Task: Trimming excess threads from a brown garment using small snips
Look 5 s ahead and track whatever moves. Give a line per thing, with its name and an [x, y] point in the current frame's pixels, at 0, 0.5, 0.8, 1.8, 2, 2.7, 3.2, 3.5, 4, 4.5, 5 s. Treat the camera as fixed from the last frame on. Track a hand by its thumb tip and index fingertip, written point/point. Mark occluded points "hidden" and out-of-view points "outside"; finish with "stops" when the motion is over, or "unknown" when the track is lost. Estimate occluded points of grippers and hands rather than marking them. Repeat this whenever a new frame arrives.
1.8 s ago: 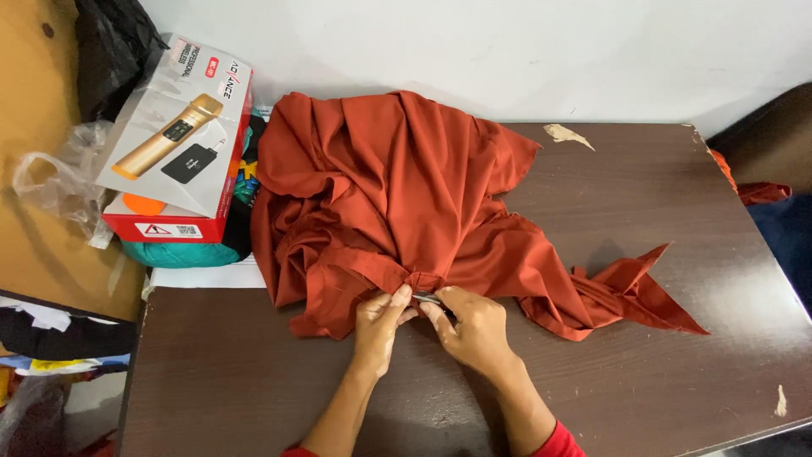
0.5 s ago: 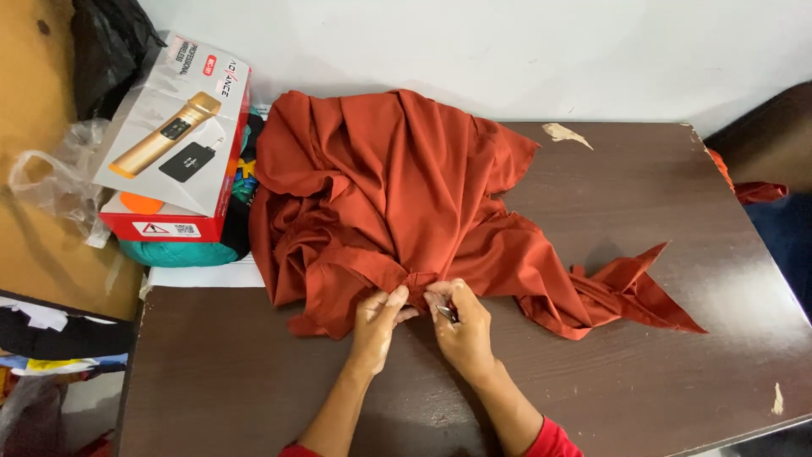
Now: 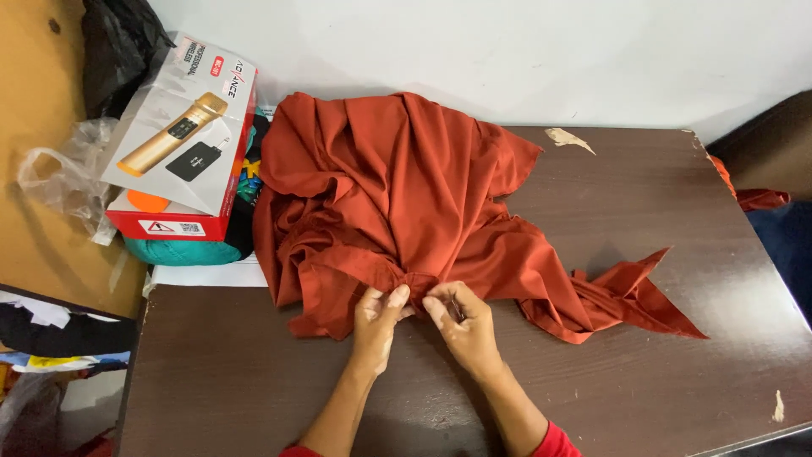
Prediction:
rust-brown garment: [402, 211] [404, 209] [402, 210] [402, 211] [402, 210] [401, 211] [402, 211] [401, 210] [401, 210] [403, 212] [419, 212]
small metal thread snips: [454, 308] [455, 302] [429, 338] [434, 300] [439, 299] [438, 297] [443, 294] [465, 296] [487, 270] [464, 302] [497, 270]
left hand: [406, 288]/[406, 283] [410, 296]/[409, 290] [393, 284]/[383, 297] [396, 286]/[393, 292] [398, 287]/[395, 291] [411, 292]/[406, 283] [420, 298]/[415, 286] [412, 302]/[411, 302] [393, 284]/[421, 286] [392, 286]/[427, 287] [436, 448]/[450, 420]
right hand: [421, 299]/[421, 298] [429, 310]/[426, 309] [415, 359]/[410, 344] [422, 305]/[432, 292] [427, 303]/[434, 292] [425, 302]/[431, 297] [430, 294]/[432, 304] [438, 284]/[440, 286] [462, 273]/[466, 280] [439, 295]/[449, 274] [477, 261]/[477, 272]

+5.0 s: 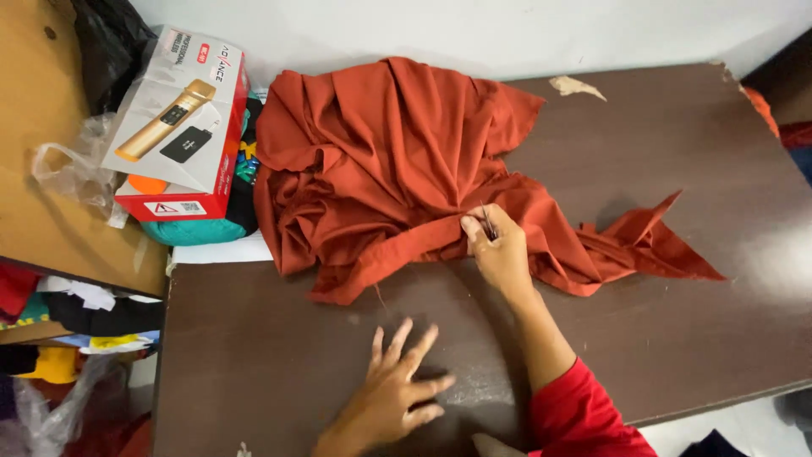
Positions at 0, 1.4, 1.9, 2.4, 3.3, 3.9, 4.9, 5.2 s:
rust-brown garment: [406, 174] [408, 165] [410, 136] [404, 155] [396, 145] stops
small metal thread snips: [488, 226] [466, 205] [494, 153] [499, 203] [455, 236] [426, 270] [463, 224] [461, 170]
left hand: [439, 401]/[452, 375] [377, 238]/[374, 218] [353, 179]/[360, 173] [388, 250]/[402, 248] [381, 221]/[394, 227] [368, 224]/[375, 251] [387, 223]/[391, 212] [405, 226]/[407, 217]
right hand: [468, 218]/[469, 230] [470, 212]/[474, 201] [481, 156]/[485, 152] [488, 206]/[499, 209] [435, 227]/[433, 233] [406, 260]/[411, 272] [453, 214]/[470, 191] [449, 157]/[460, 139]

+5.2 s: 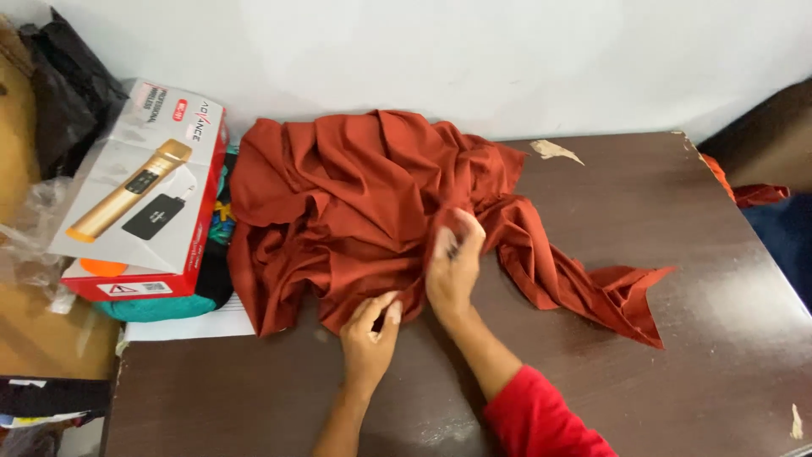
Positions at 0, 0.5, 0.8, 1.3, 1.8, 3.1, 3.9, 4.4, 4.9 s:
small metal thread snips: [454, 246] [444, 300] [425, 329] [445, 313] [424, 323] [418, 313] [419, 311] [415, 351] [423, 308]
right hand: [442, 233]/[452, 214] [428, 286]/[420, 284] [420, 322]/[408, 320] [426, 308]/[425, 313] [417, 329]/[418, 315] [417, 316]/[421, 309] [419, 316]/[422, 308] [404, 353]/[404, 349] [397, 303]/[398, 288]

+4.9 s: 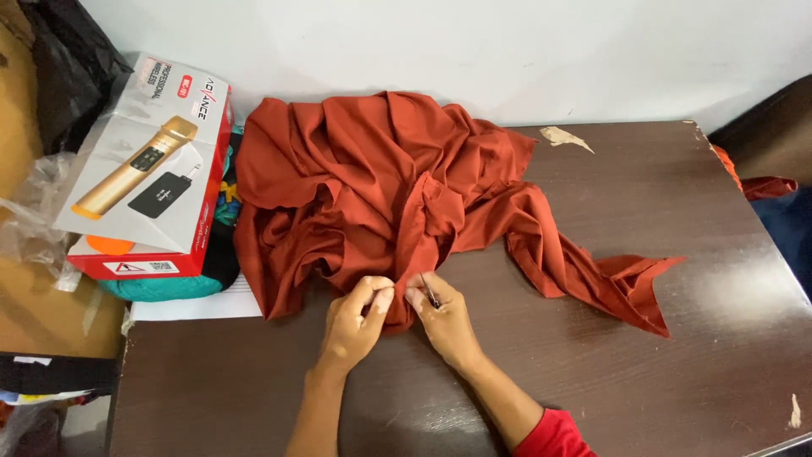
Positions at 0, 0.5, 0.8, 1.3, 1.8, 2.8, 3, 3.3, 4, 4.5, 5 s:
small metal thread snips: [430, 293] [448, 273] [486, 263] [430, 317] [412, 361] [402, 295] [398, 294] [397, 292] [402, 290] stops
left hand: [388, 292]/[392, 288] [414, 302]/[416, 292] [394, 306]/[386, 294] [362, 299]/[368, 279] [364, 297]/[373, 276] [375, 288]/[384, 283] [377, 290]/[386, 284] [379, 292]/[389, 286] [376, 287]/[373, 290] [379, 289]/[377, 293] [381, 293]/[381, 287]
right hand: [403, 287]/[405, 273] [422, 272]/[427, 283] [457, 260]/[469, 274] [437, 320]/[424, 313] [397, 358]/[379, 346] [400, 302]/[408, 294] [399, 298]/[403, 291] stops

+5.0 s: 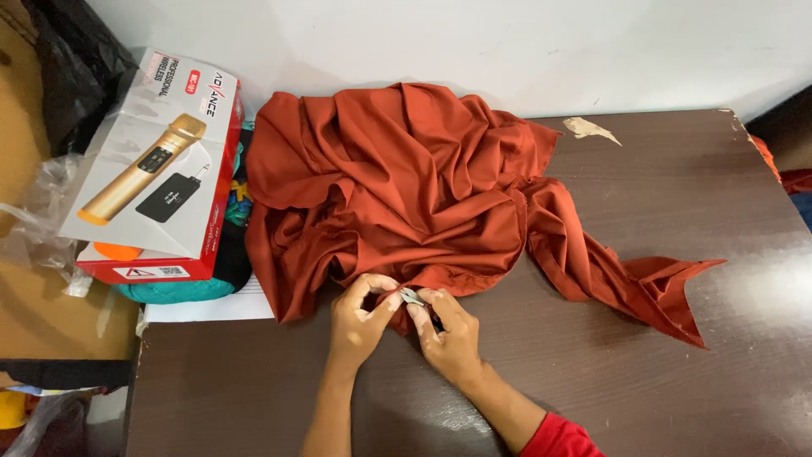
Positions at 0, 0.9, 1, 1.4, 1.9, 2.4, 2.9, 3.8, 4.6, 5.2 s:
small metal thread snips: [417, 301] [417, 297] [420, 297] [424, 296] [429, 294] [520, 281] [513, 280] [463, 296] [442, 323] [453, 294]
left hand: [394, 298]/[395, 291] [398, 300]/[406, 296] [400, 300]/[408, 296] [401, 296]/[405, 287] [397, 295]/[400, 290] [382, 295]/[392, 296] [435, 295]/[438, 332] [412, 296]/[401, 279] [418, 292]/[405, 277] [409, 288]/[401, 273]
right hand: [413, 305]/[417, 296] [417, 301]/[420, 294] [420, 301]/[420, 293] [418, 300]/[423, 292] [425, 296]/[426, 291] [497, 270]/[510, 266] [487, 280]/[491, 268] [431, 290]/[431, 283] [438, 318]/[425, 311] [438, 297]/[442, 289]

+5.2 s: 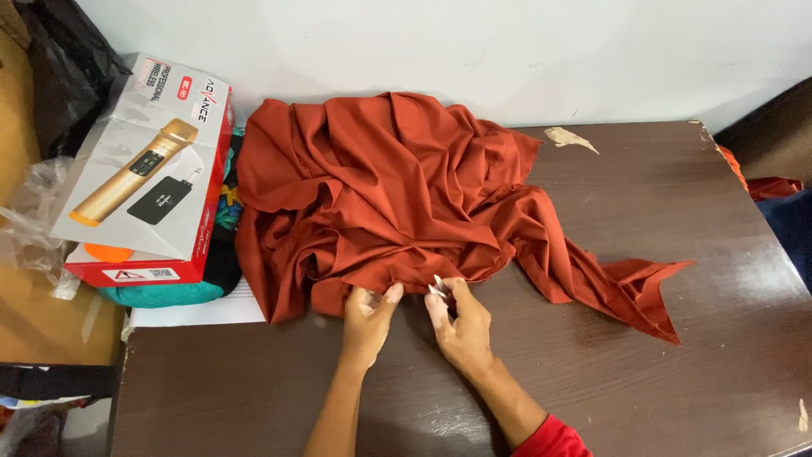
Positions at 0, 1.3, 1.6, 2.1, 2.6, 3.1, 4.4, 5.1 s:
small metal thread snips: [443, 294] [464, 300] [467, 303] [500, 274] [462, 296] [469, 292] [475, 279] [451, 310]
left hand: [399, 289]/[391, 275] [395, 291]/[388, 277] [393, 290]/[391, 281] [362, 276]/[370, 304] [392, 287]/[400, 293] [348, 272]/[363, 272] [414, 301]/[380, 251] [358, 280]/[372, 297]
right hand: [428, 298]/[431, 290] [440, 286]/[449, 270] [445, 283]/[440, 282] [484, 260]/[479, 253] [441, 280]/[434, 286] [449, 275]/[443, 280] [446, 276]/[443, 281] [430, 295]/[416, 280]

